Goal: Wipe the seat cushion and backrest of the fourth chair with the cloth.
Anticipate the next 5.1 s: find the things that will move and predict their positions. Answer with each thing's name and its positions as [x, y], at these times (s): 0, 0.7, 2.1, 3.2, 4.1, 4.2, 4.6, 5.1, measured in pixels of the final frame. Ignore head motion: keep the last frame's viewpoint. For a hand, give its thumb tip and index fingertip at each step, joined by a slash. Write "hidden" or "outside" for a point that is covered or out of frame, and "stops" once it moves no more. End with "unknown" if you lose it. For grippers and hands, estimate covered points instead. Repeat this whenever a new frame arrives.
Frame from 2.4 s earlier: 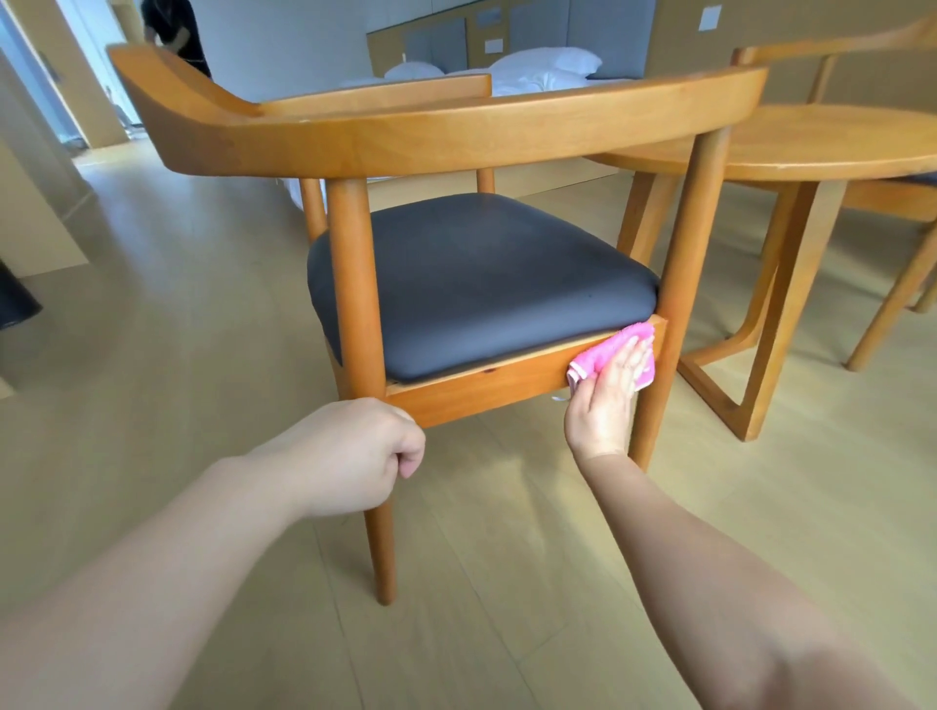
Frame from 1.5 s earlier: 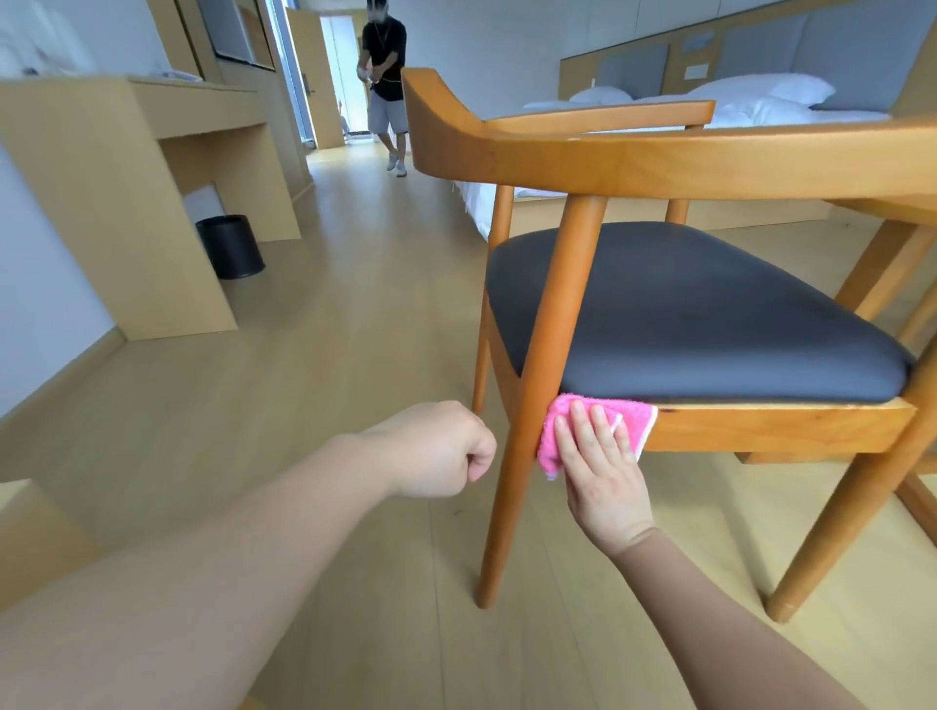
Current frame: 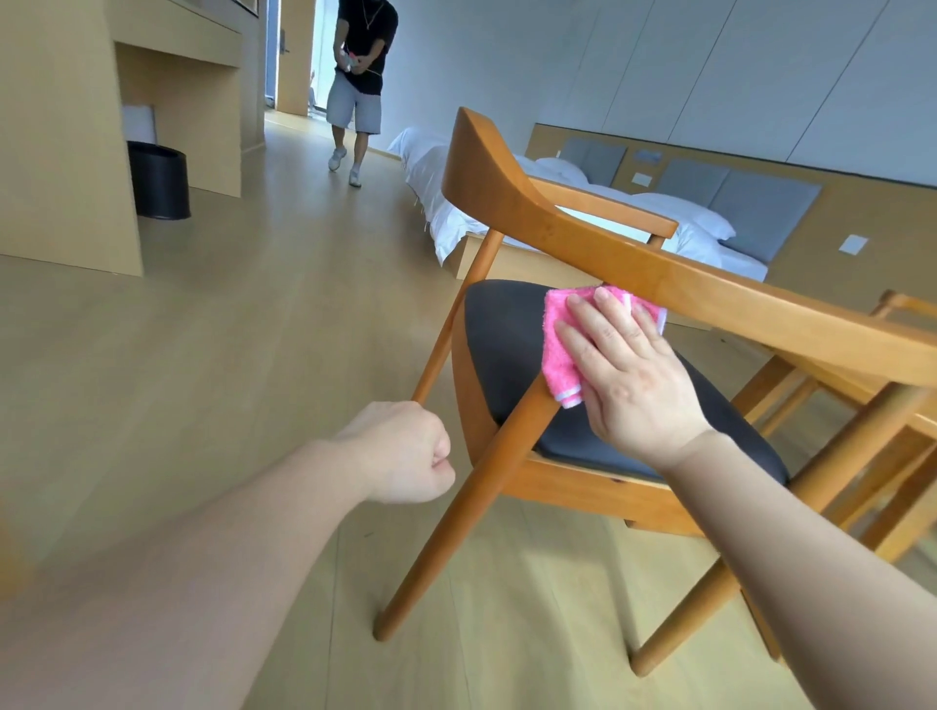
pink cloth: [593, 337] [501, 474] [777, 477] outside outside outside outside outside
left hand: [443, 453]/[408, 474] [441, 453]/[408, 470] [726, 522]/[703, 524] outside outside outside outside outside
right hand: [575, 367]/[566, 315] [499, 521]/[475, 469] [808, 519]/[789, 461] outside outside outside outside outside

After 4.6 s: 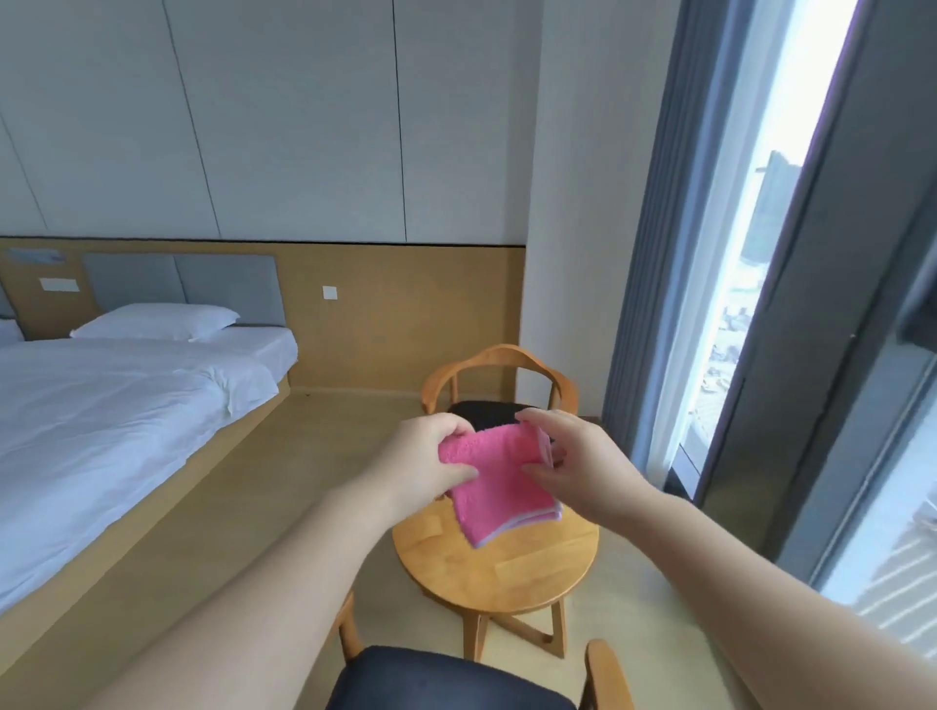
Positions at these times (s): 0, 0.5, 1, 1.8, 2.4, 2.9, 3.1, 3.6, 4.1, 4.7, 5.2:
pink cloth: [501, 482] [504, 676] outside outside outside outside outside outside outside outside outside
left hand: [474, 471]/[480, 445] [468, 632]/[483, 645] outside outside outside outside outside outside outside outside outside
right hand: [525, 462]/[510, 411] [551, 628]/[531, 606] outside outside outside outside outside outside outside outside outside

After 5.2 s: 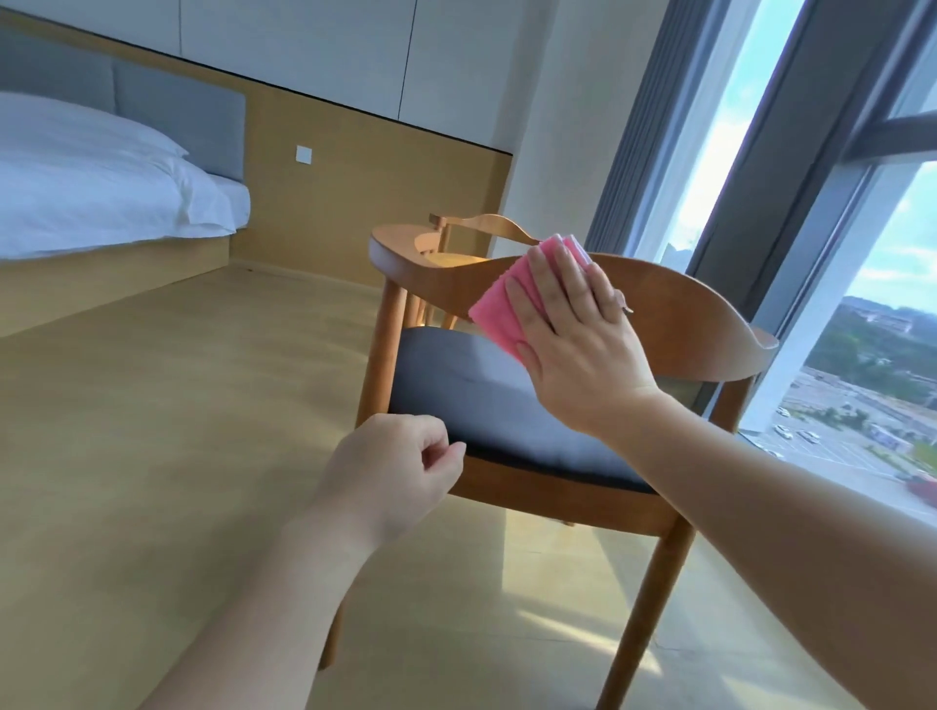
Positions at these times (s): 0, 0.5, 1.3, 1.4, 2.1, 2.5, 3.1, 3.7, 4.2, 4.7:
pink cloth: [534, 296] [479, 290] [382, 333] [377, 356] [364, 437] [377, 363] [402, 459] [479, 482] [593, 510] [664, 524]
left hand: [462, 438]/[425, 474] [377, 435]/[345, 474] [294, 458]/[248, 502] [303, 465]/[263, 506] [323, 494]/[287, 529] [331, 492]/[296, 526] [357, 509]/[321, 541] [452, 550]/[424, 579] [561, 575]/[535, 598] [576, 586]/[551, 609]
right hand: [531, 335]/[524, 270] [475, 323]/[455, 263] [368, 366]/[356, 329] [364, 391]/[351, 355] [366, 466]/[337, 432] [372, 395]/[354, 358] [406, 492]/[370, 463] [489, 512]/[452, 484] [612, 538]/[574, 512] [682, 559]/[640, 522]

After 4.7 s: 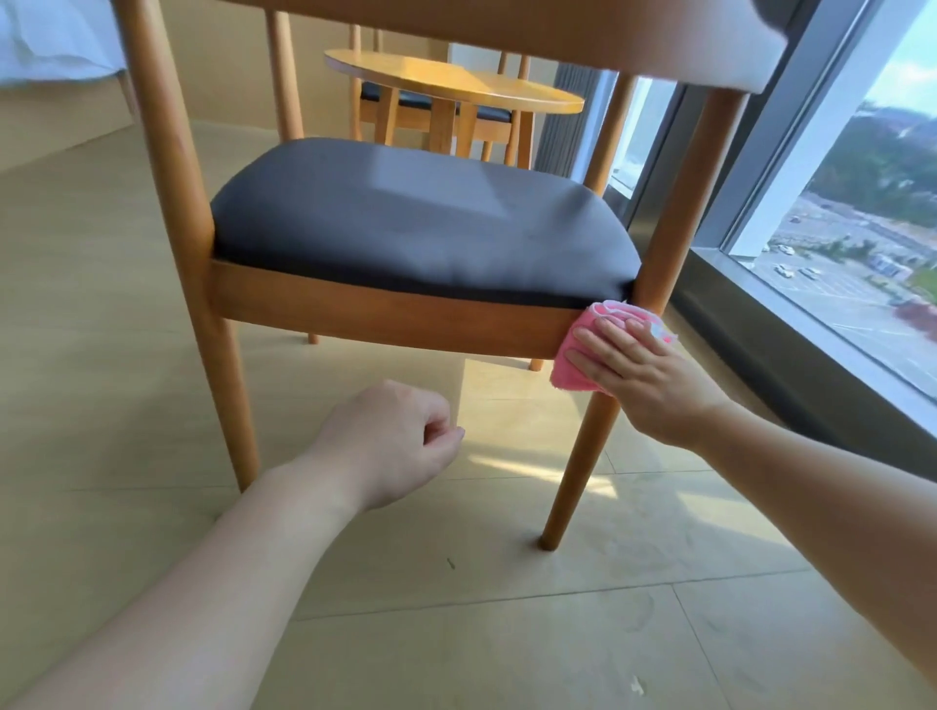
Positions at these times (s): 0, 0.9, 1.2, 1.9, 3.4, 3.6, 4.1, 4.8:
pink cloth: [606, 345] [289, 302] [256, 293] [572, 339] [645, 308] [629, 342] [382, 372] hidden
left hand: [465, 422]/[424, 452] [145, 408]/[73, 446] [112, 412]/[37, 453] [434, 397]/[388, 427] [483, 396]/[432, 420] [478, 396]/[433, 421] [362, 364]/[387, 307] unknown
right hand: [626, 383]/[575, 346] [295, 343]/[243, 295] [257, 335]/[211, 288] [588, 375]/[548, 344] [654, 355]/[634, 287] [630, 391]/[625, 320] [417, 380]/[369, 346] unknown

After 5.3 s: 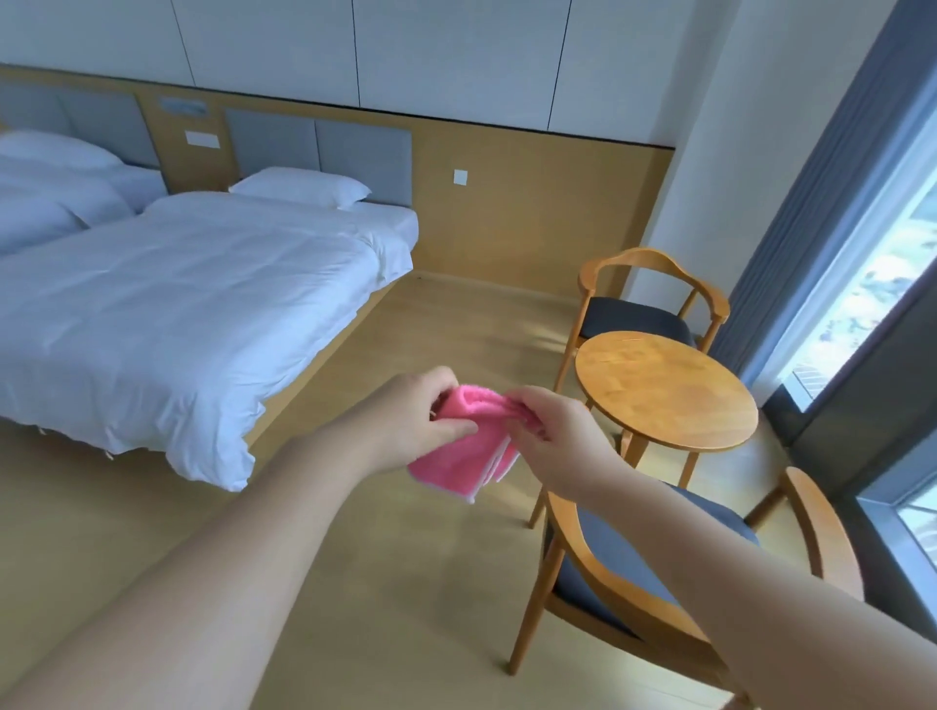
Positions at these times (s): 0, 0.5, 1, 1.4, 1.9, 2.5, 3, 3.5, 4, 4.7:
pink cloth: [471, 439] [509, 328] [443, 242] [459, 214] [545, 203] [563, 270] [526, 415] [519, 482] [539, 494] [560, 446]
left hand: [473, 423]/[453, 416] [502, 310]/[499, 308] [444, 232]/[445, 230] [457, 207]/[461, 198] [542, 198]/[547, 190] [567, 263]/[581, 253] [533, 406]/[538, 393] [522, 472]/[522, 462] [518, 462]/[517, 458] [523, 422]/[522, 418]
right hand: [512, 420]/[494, 421] [538, 304]/[526, 297] [448, 235]/[451, 220] [477, 203]/[474, 202] [564, 196]/[563, 194] [579, 272]/[578, 264] [527, 436]/[534, 429] [521, 476]/[536, 498] [537, 484]/[544, 502] [561, 452]/[566, 429]

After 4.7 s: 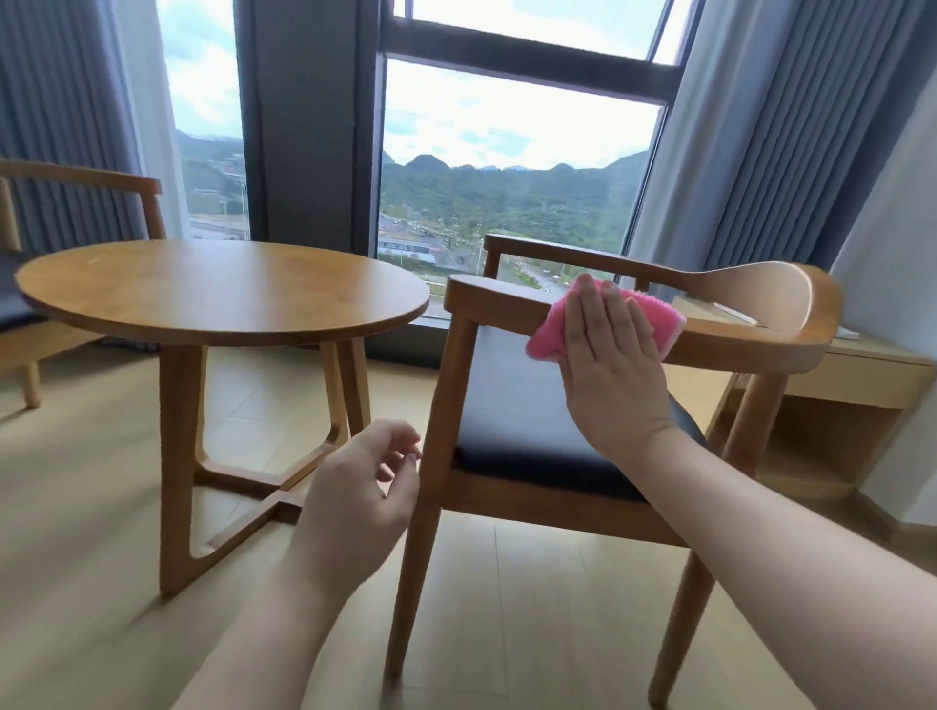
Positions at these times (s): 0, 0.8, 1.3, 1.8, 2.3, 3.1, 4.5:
pink cloth: [605, 324] [447, 338] [436, 475] [443, 456] [454, 358] [460, 485] [690, 530]
left hand: [421, 457]/[429, 442] [371, 473]/[381, 460] [363, 500]/[373, 488] [366, 486]/[362, 508] [364, 485]/[349, 531] [384, 515]/[364, 557] [580, 578]/[556, 617]
right hand: [577, 353]/[577, 289] [439, 362]/[414, 324] [438, 506]/[405, 467] [448, 485]/[410, 452] [444, 381]/[434, 350] [479, 511]/[424, 490] [702, 561]/[659, 527]

